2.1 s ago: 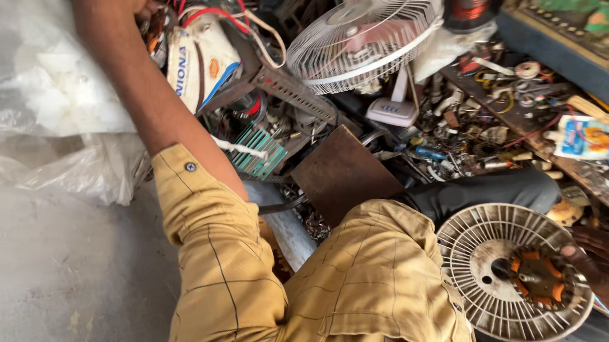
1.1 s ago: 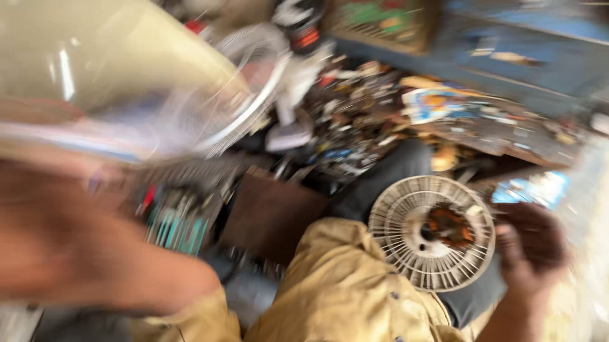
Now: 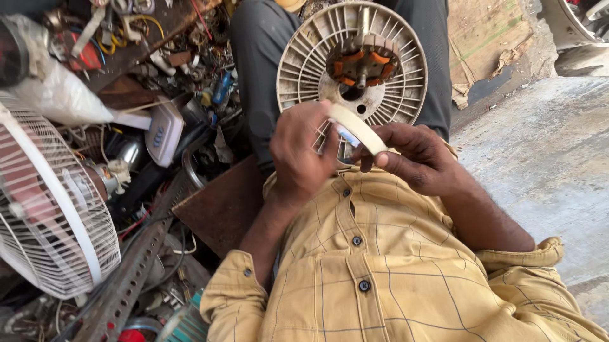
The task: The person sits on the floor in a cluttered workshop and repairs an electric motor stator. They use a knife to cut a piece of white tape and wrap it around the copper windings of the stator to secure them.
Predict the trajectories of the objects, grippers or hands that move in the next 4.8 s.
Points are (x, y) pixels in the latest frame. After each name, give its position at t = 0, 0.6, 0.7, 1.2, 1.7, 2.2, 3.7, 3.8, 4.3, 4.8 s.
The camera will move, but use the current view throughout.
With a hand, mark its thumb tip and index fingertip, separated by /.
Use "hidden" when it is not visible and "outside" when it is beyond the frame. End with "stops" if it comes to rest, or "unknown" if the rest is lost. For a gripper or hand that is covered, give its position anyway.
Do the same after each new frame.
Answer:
roll of white tape: (356, 130) (357, 128) (359, 126) (357, 128) (353, 124) (363, 127) (365, 153) (365, 151) (357, 157) (344, 164)
left hand: (345, 126)/(336, 106) (345, 122)/(338, 103) (347, 126)/(345, 110) (344, 128)/(341, 108) (338, 120)/(336, 105) (349, 128)/(349, 111) (357, 190)/(354, 152) (357, 188)/(352, 156) (351, 174)/(348, 148) (339, 169)/(337, 133)
right hand: (378, 159)/(360, 147) (384, 154)/(364, 137) (380, 154)/(363, 137) (381, 147)/(360, 134) (383, 141)/(363, 130) (384, 141)/(368, 133) (383, 143)/(360, 136) (384, 142)/(361, 135) (382, 166)/(367, 149) (374, 193)/(366, 163)

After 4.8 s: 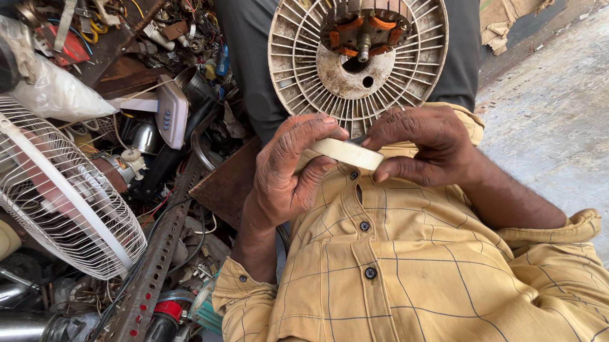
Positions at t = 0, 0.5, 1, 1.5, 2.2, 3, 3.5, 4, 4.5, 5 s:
roll of white tape: (344, 154) (358, 132) (366, 133) (360, 129) (355, 140) (355, 126) (352, 122) (345, 124) (347, 122) (360, 100)
left hand: (338, 161)/(331, 124) (341, 137)/(343, 118) (346, 144)/(344, 118) (350, 141)/(347, 115) (349, 145)/(346, 119) (351, 125)/(349, 102) (352, 122)/(352, 98) (346, 118)/(348, 97) (347, 117)/(347, 96) (343, 98)/(338, 70)
right hand: (381, 182)/(371, 149) (385, 146)/(379, 119) (385, 140)/(377, 122) (389, 128)/(382, 119) (382, 159)/(379, 129) (375, 144)/(380, 126) (381, 132)/(363, 118) (372, 135)/(360, 127) (375, 126)/(365, 127) (381, 130)/(369, 110)

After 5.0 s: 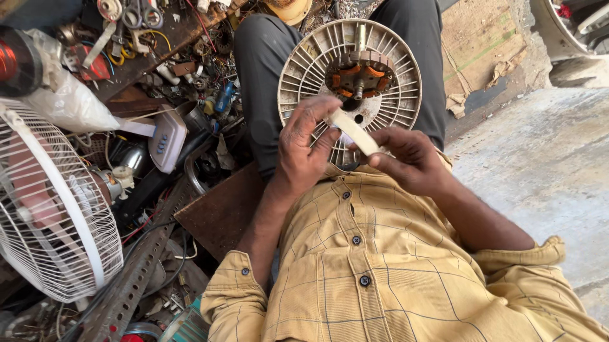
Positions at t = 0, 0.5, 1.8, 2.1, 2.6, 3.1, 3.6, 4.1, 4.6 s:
roll of white tape: (354, 132) (386, 112) (413, 94) (413, 94) (410, 97) (411, 91) (416, 80) (423, 76) (424, 75)
left hand: (341, 128)/(338, 106) (362, 131)/(356, 124) (364, 82)/(354, 81) (361, 79)/(349, 81) (367, 93)/(367, 79) (339, 81)/(356, 73) (344, 95)/(345, 83) (360, 94)/(354, 80) (359, 96)/(358, 79)
right hand: (370, 159)/(359, 143) (370, 151)/(379, 138) (387, 108)/(395, 99) (386, 102)/(398, 98) (385, 107)/(392, 94) (387, 103)/(386, 82) (400, 90)/(404, 55) (418, 88)/(426, 56) (422, 81)/(429, 51)

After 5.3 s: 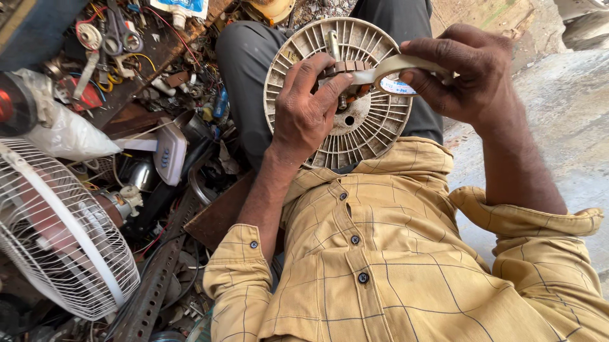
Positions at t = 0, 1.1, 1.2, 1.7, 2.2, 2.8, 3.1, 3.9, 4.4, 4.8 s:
roll of white tape: (411, 72) (410, 68) (409, 62) (397, 57) (382, 64) (376, 66) (374, 70) (385, 73) (386, 82) (384, 83)
motor stator with copper windings and shaft: (346, 80) (343, 81) (343, 78) (343, 108) (336, 112) (342, 108) (342, 108) (345, 105) (347, 109) (341, 108)
left hand: (341, 89)/(348, 76) (369, 85)/(354, 62) (369, 86)/(340, 50) (373, 125)/(323, 59) (336, 109)/(318, 69) (330, 98)/(333, 63) (333, 96)/(331, 63) (338, 102)/(341, 54) (334, 103)/(344, 48) (340, 153)/(354, 68)
right hand: (404, 78)/(412, 48) (409, 71)/(417, 41) (405, 66)/(416, 36) (396, 38)/(394, 23) (377, 79)/(379, 36) (378, 97)/(355, 78) (380, 108)/(348, 76) (392, 103)/(359, 82) (389, 117)/(355, 89) (389, 120)/(357, 85)

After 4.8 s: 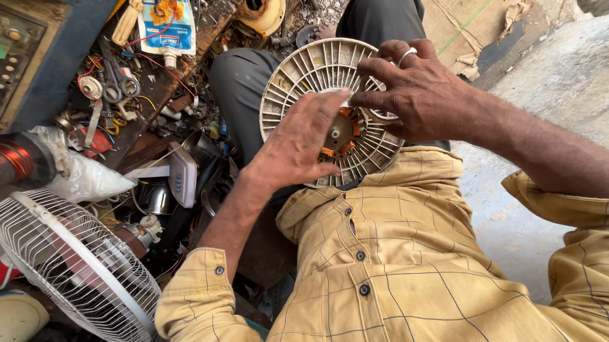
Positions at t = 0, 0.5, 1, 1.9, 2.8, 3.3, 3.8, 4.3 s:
roll of white tape: (381, 95) (364, 83) (369, 92) (363, 95) (367, 96) (367, 95) (369, 99) (366, 101)
motor stator with copper windings and shaft: (337, 130) (341, 127) (341, 124) (343, 120) (341, 129) (343, 124) stops
left hand: (342, 173)/(344, 91) (358, 155)/(333, 89) (362, 154)/(330, 92) (369, 142)/(331, 84) (348, 166)/(343, 93) (358, 156)/(334, 87) (364, 159)/(337, 95) (353, 155)/(333, 97)
right hand: (390, 132)/(352, 102) (369, 123)/(336, 93) (381, 127)/(347, 97) (369, 127)/(342, 92) (362, 129)/(343, 98) (369, 134)/(345, 101) stops

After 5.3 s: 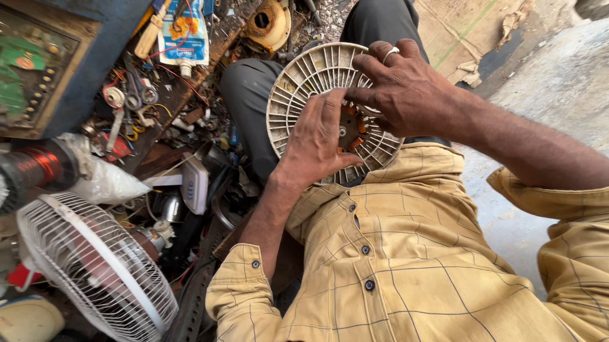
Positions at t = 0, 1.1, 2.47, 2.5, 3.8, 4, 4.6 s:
roll of white tape: (373, 97) (375, 106) (371, 101) (371, 100) (370, 91) (360, 89) (378, 105)
left hand: (363, 164)/(344, 88) (373, 157)/(331, 96) (361, 153)/(338, 99) (361, 152)/(337, 99) (354, 153)/(342, 75) (363, 144)/(333, 82) (376, 157)/(342, 94)
right hand: (373, 123)/(347, 93) (376, 132)/(352, 105) (384, 137)/(351, 101) (385, 137)/(352, 101) (375, 118)/(348, 97) (364, 117)/(333, 92) (375, 130)/(355, 105)

